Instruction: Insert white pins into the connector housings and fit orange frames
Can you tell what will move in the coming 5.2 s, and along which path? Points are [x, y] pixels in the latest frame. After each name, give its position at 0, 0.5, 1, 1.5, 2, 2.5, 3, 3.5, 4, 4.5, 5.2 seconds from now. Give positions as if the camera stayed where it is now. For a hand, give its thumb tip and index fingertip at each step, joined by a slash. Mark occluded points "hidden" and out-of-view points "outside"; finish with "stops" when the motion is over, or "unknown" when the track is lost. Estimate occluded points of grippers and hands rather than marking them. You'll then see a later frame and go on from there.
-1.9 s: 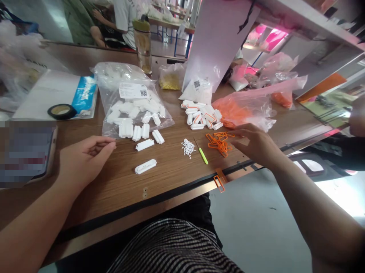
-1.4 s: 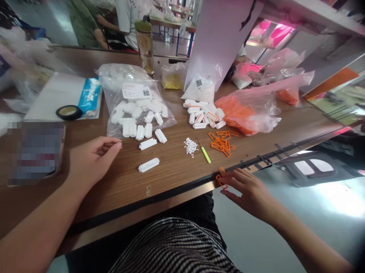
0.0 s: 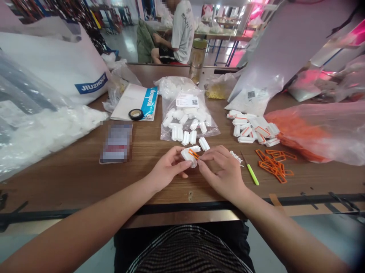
single orange plastic frame: [194, 155] [192, 158] [194, 160] [194, 162] [193, 161] [190, 156] [189, 157] [190, 157] [189, 155] [188, 155] [191, 161]
left hand: [193, 163]/[190, 154] [193, 164]/[190, 156] [195, 169]/[191, 160] [196, 171]/[193, 161] [196, 170]/[192, 160] [191, 162]/[188, 154] [190, 161]/[188, 154] [190, 160]/[188, 153] [190, 159]/[186, 153] [190, 159]/[189, 152] [190, 165]/[194, 148]
right hand: [201, 161]/[201, 164] [197, 166]/[197, 167] [197, 164]/[197, 165] [196, 165]/[196, 163] [195, 166]/[195, 162] [197, 167]/[195, 162] [197, 168]/[195, 168] [198, 165]/[197, 170] [196, 165]/[196, 166] [200, 161]/[197, 160] [196, 163]/[193, 160]

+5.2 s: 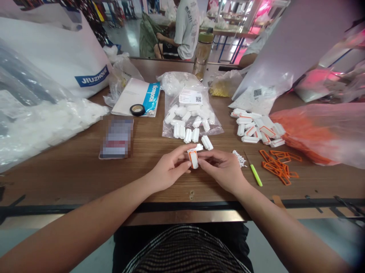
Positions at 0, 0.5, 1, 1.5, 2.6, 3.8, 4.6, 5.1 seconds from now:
single orange plastic frame: [193, 159] [194, 164] [191, 160] [190, 157] [266, 127] hidden hidden hidden
white connector housing: [194, 159] [194, 165] [191, 160] [190, 157] [265, 126] hidden hidden hidden
white connector housing: [207, 143] [207, 143] [207, 143] [207, 143] [207, 143] [201, 170] [199, 175] [200, 175]
left hand: [191, 164]/[196, 146] [192, 162]/[201, 154] [190, 160]/[195, 148] [192, 162]/[193, 146] [191, 162]/[191, 149] [196, 174]/[197, 164] [194, 179]/[195, 176] [194, 179]/[194, 177]
right hand: [198, 161]/[195, 158] [197, 161]/[197, 165] [195, 164]/[190, 156] [196, 163]/[190, 154] [262, 130]/[265, 127] [209, 175]/[206, 166] [254, 173]/[252, 173] [248, 165]/[248, 169]

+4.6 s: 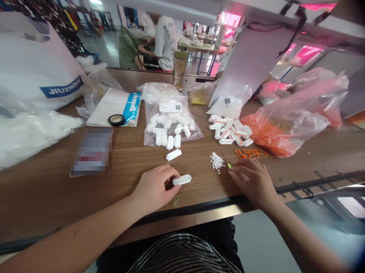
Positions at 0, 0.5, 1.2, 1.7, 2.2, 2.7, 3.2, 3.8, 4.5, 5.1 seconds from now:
right hand: [230, 171]/[229, 172] [225, 165]/[226, 168] [226, 166]/[226, 167] [211, 167]/[212, 169] [181, 177]/[182, 180] [182, 179]/[177, 181] [195, 170]/[189, 167] [215, 153]/[217, 156] [214, 151]/[216, 152] [211, 151]/[213, 152]

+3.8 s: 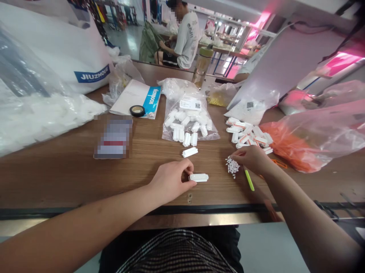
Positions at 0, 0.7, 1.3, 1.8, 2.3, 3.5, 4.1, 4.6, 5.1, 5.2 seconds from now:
right hand: [231, 157]/[233, 160] [232, 154]/[233, 156] [229, 154]/[230, 156] [196, 178]/[198, 181] [200, 180]/[196, 181] [232, 154]/[230, 154] [221, 159]/[222, 161] [198, 175]/[198, 178] [199, 181]/[194, 181] [199, 183]/[192, 182]

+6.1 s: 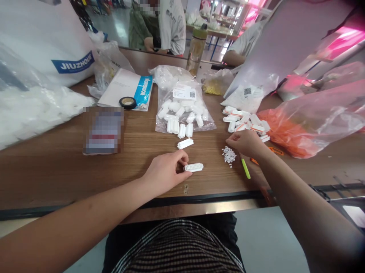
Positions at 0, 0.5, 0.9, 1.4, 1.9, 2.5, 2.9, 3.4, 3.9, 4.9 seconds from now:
right hand: [228, 141]/[230, 145] [230, 144]/[233, 148] [233, 141]/[233, 144] [231, 144]/[232, 146] [210, 154]/[210, 157] [193, 166]/[192, 169] [194, 171]/[190, 172] [239, 154]/[238, 156] [241, 154]/[240, 156] [193, 167]/[193, 170]

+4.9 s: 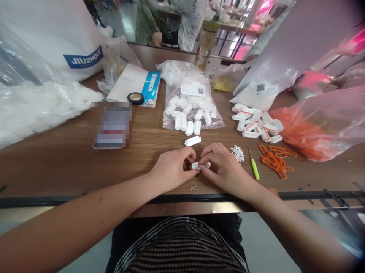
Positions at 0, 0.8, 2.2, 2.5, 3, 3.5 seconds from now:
right hand: [201, 166]/[201, 169] [201, 171]/[196, 171] [244, 152]/[242, 155] [241, 150]/[242, 153] [200, 161]/[202, 165] [201, 163]/[198, 165]

